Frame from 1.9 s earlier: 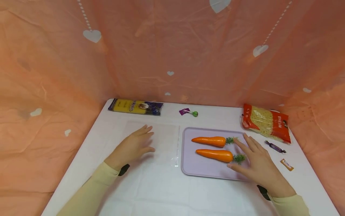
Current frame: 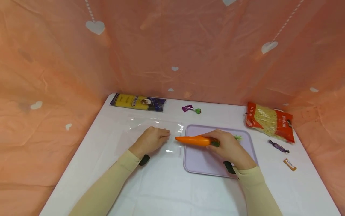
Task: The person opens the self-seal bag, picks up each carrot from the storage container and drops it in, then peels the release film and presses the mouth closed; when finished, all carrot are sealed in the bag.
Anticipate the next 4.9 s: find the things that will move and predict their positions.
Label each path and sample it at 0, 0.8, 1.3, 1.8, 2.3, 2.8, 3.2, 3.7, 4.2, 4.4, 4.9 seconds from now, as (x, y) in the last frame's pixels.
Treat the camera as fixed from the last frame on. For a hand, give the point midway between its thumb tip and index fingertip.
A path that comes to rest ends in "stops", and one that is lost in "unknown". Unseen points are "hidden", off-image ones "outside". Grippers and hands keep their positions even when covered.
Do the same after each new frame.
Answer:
orange carrot with green top: (198, 141) (182, 139) (170, 141) stops
orange carrot with green top: (217, 139) (217, 139) (217, 139) (217, 139) (217, 139) (218, 138) (217, 140) (214, 137) (200, 132) (195, 131) (179, 131)
right hand: (202, 142) (185, 140) (172, 140) (167, 140) (200, 136) (222, 136) (220, 140) (218, 138) (203, 133) (197, 132) (180, 131)

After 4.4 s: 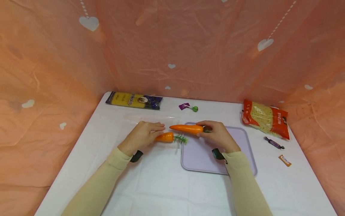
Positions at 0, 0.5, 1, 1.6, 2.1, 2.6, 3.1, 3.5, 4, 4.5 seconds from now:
orange carrot with green top: (191, 129) (176, 129) (167, 130) (163, 130) (165, 132) (165, 132) (165, 132) (165, 132) (156, 130) (151, 131)
clear plastic self-seal bag: (151, 133) (151, 133) (150, 134) (150, 134) (151, 135) (152, 135) (153, 134) (152, 135) (152, 139) (157, 137)
left hand: (162, 131) (163, 131) (163, 130) (163, 131) (163, 132) (165, 132) (166, 116) (167, 119) (154, 113) (141, 110)
right hand: (194, 130) (177, 129) (166, 130) (163, 130) (159, 154) (158, 152) (162, 150) (162, 150) (171, 143) (177, 121)

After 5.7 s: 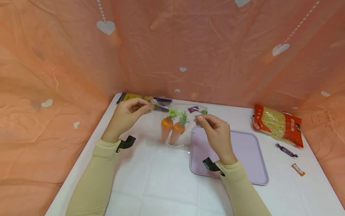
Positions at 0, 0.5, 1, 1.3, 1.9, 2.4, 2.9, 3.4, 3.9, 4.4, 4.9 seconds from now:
orange carrot with green top: (177, 131) (178, 133) (175, 130) (175, 131) (174, 133) (172, 133) (172, 134) (172, 136) (173, 137) (174, 137) (177, 134)
thin translucent release film strip: hidden hidden hidden hidden hidden hidden hidden hidden (178, 99) (182, 99) (192, 102)
left hand: (148, 108) (147, 107) (147, 105) (152, 101) (165, 102) (168, 102) (170, 104) (170, 105) (171, 108) (171, 109) (168, 105)
right hand: (195, 118) (197, 118) (197, 118) (198, 117) (201, 106) (170, 96) (173, 98) (175, 98) (178, 97) (184, 95) (209, 93)

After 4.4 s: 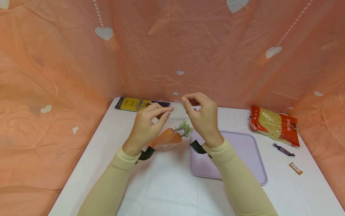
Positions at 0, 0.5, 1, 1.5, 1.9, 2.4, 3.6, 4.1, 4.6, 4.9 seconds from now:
thin translucent release film strip: (179, 102) (191, 105) (205, 110) (223, 118) (230, 123) (232, 127) (230, 150) (234, 147) stops
left hand: (169, 112) (165, 108) (164, 108) stops
right hand: (181, 98) (205, 96) (226, 107) (241, 117) (250, 123) (252, 129) (243, 143) (245, 131) (189, 121) (188, 118)

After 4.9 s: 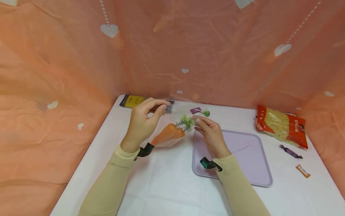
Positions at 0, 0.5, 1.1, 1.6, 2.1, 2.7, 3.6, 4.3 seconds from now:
orange carrot with green top: (176, 134) (177, 135) (186, 135) (186, 136) (187, 142) stops
orange carrot with green top: (167, 132) (168, 132) (175, 132) (175, 134) (176, 138) stops
clear plastic self-seal bag: (175, 124) (176, 124) (172, 125) (173, 126) (172, 132) stops
left hand: (166, 107) (167, 107) (152, 109) (153, 110) (151, 112) (150, 114) (153, 117) (155, 115)
right hand: (193, 117) (196, 120) (202, 118) (201, 117) (202, 117) (202, 121) (203, 124) (199, 123)

